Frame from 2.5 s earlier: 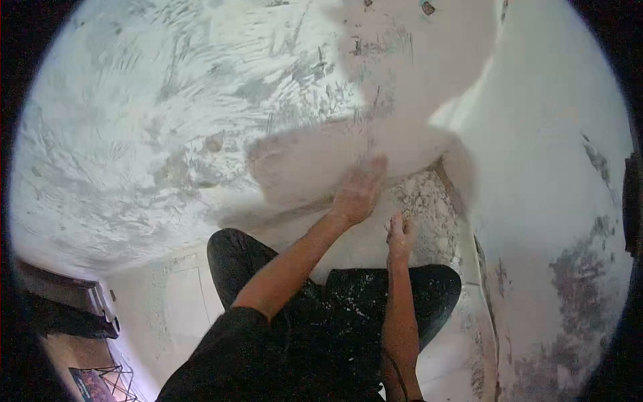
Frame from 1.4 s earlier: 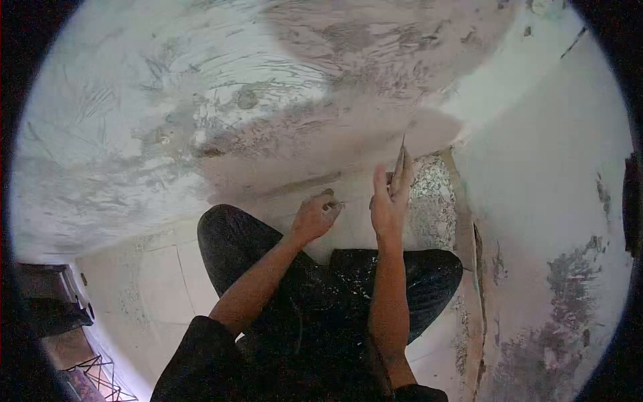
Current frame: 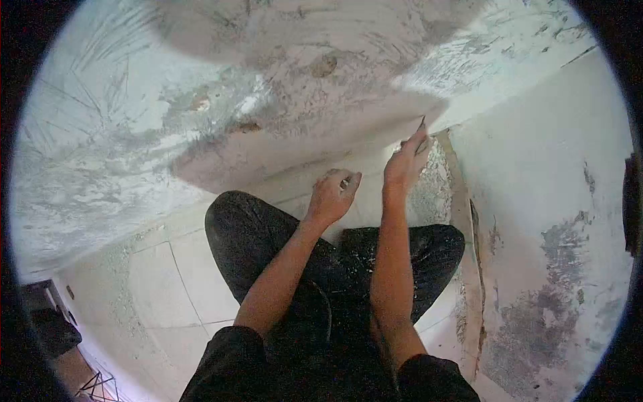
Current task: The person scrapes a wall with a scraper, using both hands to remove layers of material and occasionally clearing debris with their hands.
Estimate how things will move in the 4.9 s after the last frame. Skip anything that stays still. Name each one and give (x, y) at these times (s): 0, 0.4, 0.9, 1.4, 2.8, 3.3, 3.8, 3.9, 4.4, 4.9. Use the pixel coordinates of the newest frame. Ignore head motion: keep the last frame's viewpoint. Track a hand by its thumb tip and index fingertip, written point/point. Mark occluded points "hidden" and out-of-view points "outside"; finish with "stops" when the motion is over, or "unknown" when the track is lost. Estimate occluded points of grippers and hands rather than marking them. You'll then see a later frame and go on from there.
rusty triangular scraper blade: (420, 139) (418, 143) (420, 138) (444, 161) (487, 141) (463, 132) (443, 120) (442, 118) stops
wooden scraper handle: (345, 184) (344, 183) (341, 183) (342, 185) (400, 170) stops
left hand: (358, 176)/(352, 176) (359, 173)/(351, 176) (357, 174)/(349, 177) (363, 179)/(355, 181) (373, 183)/(364, 183) (454, 132)/(446, 137) (442, 125)/(430, 130) (442, 124)/(429, 120) (443, 127)/(428, 122) (450, 121)/(434, 112)
right hand: (421, 133)/(418, 132) (420, 138)/(415, 138) (421, 134)/(414, 133) (440, 159)/(439, 153) (485, 139)/(482, 114) (460, 150)/(483, 119) (449, 127)/(443, 134) (448, 125)/(443, 132) (452, 122)/(439, 133) (456, 115)/(440, 124)

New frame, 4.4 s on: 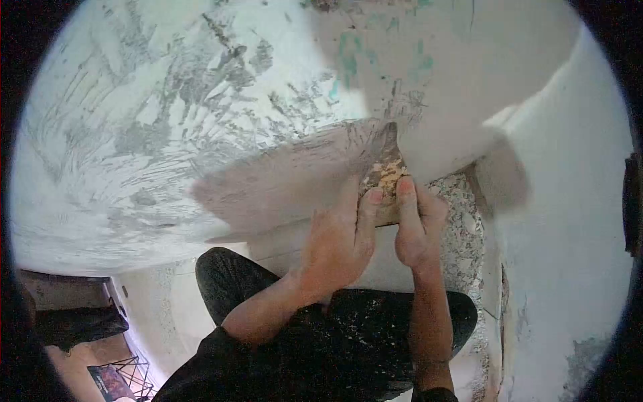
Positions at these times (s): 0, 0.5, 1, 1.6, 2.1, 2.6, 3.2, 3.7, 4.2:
rusty triangular scraper blade: (388, 176) (386, 169) (384, 165) (396, 153) (401, 173) (404, 151) (383, 170) (396, 165) (389, 167)
left hand: (372, 196)/(362, 186) (379, 185)/(367, 168) (383, 182)/(367, 164) (396, 178)/(369, 150) (406, 186)/(394, 172) (402, 168)/(393, 158) (376, 189)/(361, 182) (396, 180)/(376, 178) (383, 184)/(369, 176)
right hand: (404, 178)/(394, 197) (409, 165)/(392, 183) (412, 160)/(397, 181) (426, 154)/(406, 171) (425, 169)/(416, 180) (429, 153)/(414, 159) (410, 173)/(392, 177) (423, 166)/(399, 182) (410, 167)/(386, 181)

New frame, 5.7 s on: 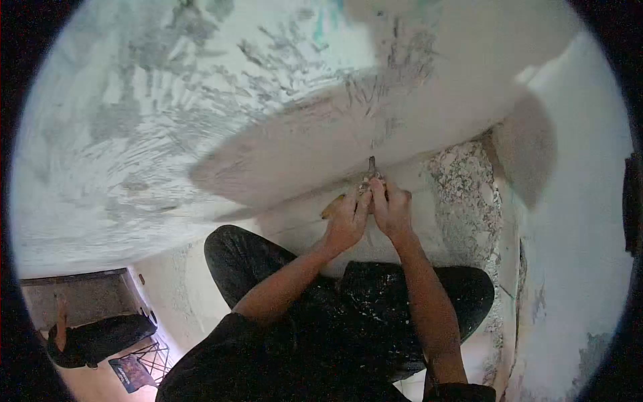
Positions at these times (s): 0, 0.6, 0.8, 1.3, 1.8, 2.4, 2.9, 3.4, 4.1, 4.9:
left hand: (368, 200)/(366, 192) (375, 206)/(376, 196) (370, 211)/(367, 194) (374, 202)/(367, 199) (372, 213)/(365, 196) (361, 206)/(363, 182) (359, 202)/(358, 183) (373, 206)/(370, 191) (362, 205)/(353, 190) (366, 206)/(371, 185)
right hand: (372, 193)/(371, 181) (382, 202)/(376, 184) (379, 206)/(378, 182) (376, 199)/(372, 180) (378, 201)/(376, 182) (368, 194)/(367, 174) (366, 197)/(367, 176) (376, 195)/(377, 176) stops

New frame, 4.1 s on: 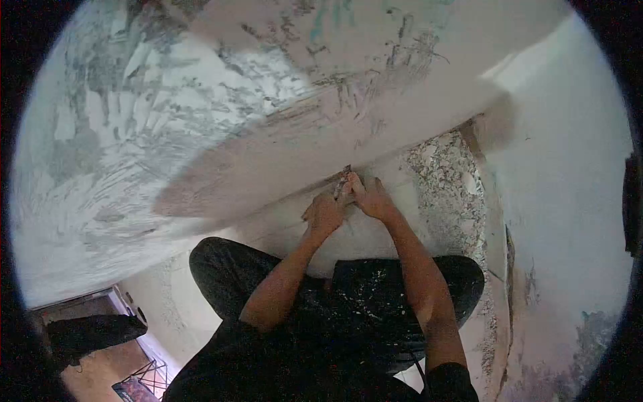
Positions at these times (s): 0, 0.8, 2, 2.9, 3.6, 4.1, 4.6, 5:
rusty triangular scraper blade: (345, 185) (348, 187) (380, 170) (358, 136) (363, 129) (368, 126) (362, 112) (361, 108)
left hand: (343, 203)/(333, 188) (348, 204)/(351, 183) (368, 193)/(365, 178) (346, 146)/(337, 151) (357, 144)/(342, 148) (358, 149)/(343, 160) (355, 144)/(342, 145) (351, 145)/(332, 161)
right hand: (354, 195)/(351, 174) (357, 194)/(353, 172) (392, 179)/(387, 169) (380, 145)/(376, 158) (384, 135)/(369, 148) (395, 134)/(374, 146) (379, 126)/(359, 125) (377, 123)/(346, 115)

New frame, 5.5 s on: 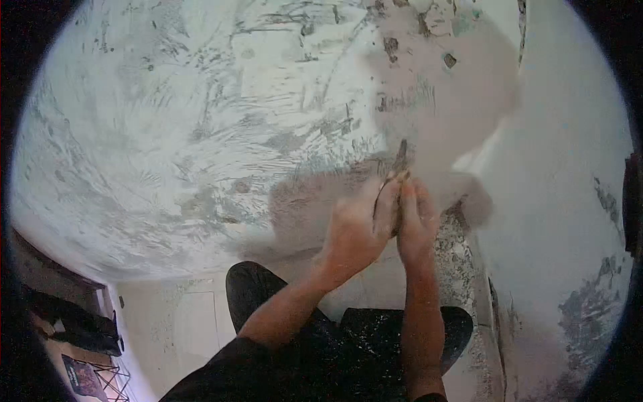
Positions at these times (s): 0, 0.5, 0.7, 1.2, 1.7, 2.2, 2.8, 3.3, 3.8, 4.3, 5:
rusty triangular scraper blade: (399, 177) (378, 190) (382, 183) (391, 186) (377, 189) (384, 192) (382, 165) (391, 156) (372, 199) (364, 188) (411, 115)
left hand: (396, 190)/(386, 194) (372, 195)/(370, 194) (378, 184)/(375, 188) (385, 197)/(382, 195) (371, 194)/(364, 204) (380, 196)/(376, 201) (377, 176)/(370, 185) (385, 166)/(379, 176) (367, 207)/(367, 208) (358, 194)/(351, 204) (408, 131)/(395, 139)
right hand: (411, 180)/(396, 180) (385, 193)/(379, 200) (389, 185)/(382, 186) (400, 192)/(389, 193) (382, 194)/(374, 199) (395, 191)/(385, 192) (383, 176)/(375, 178) (399, 163)/(384, 170) (380, 208)/(372, 208) (370, 197)/(363, 198) (418, 132)/(403, 139)

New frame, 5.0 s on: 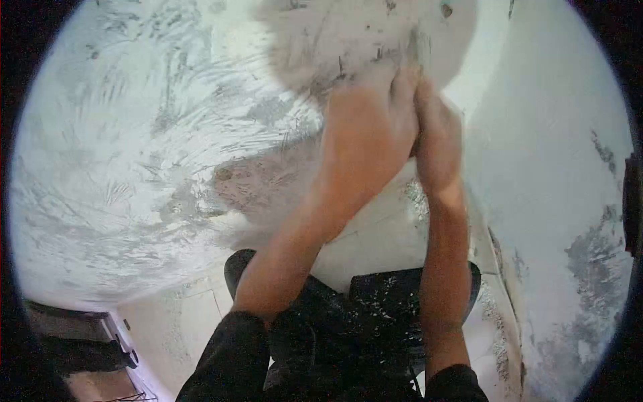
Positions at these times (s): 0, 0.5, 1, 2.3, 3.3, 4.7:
rusty triangular scraper blade: (413, 66) (362, 141) (366, 126) (395, 105) (412, 65) (362, 153)
left hand: (420, 84)/(400, 93) (361, 149)/(353, 160) (361, 135)/(348, 147) (394, 111)/(382, 125) (409, 82)/(396, 97) (361, 162)/(354, 172)
right hand: (421, 84)/(400, 93) (375, 151)/(360, 152) (376, 134)/(351, 142) (404, 117)/(387, 117) (420, 84)/(393, 85) (367, 163)/(356, 167)

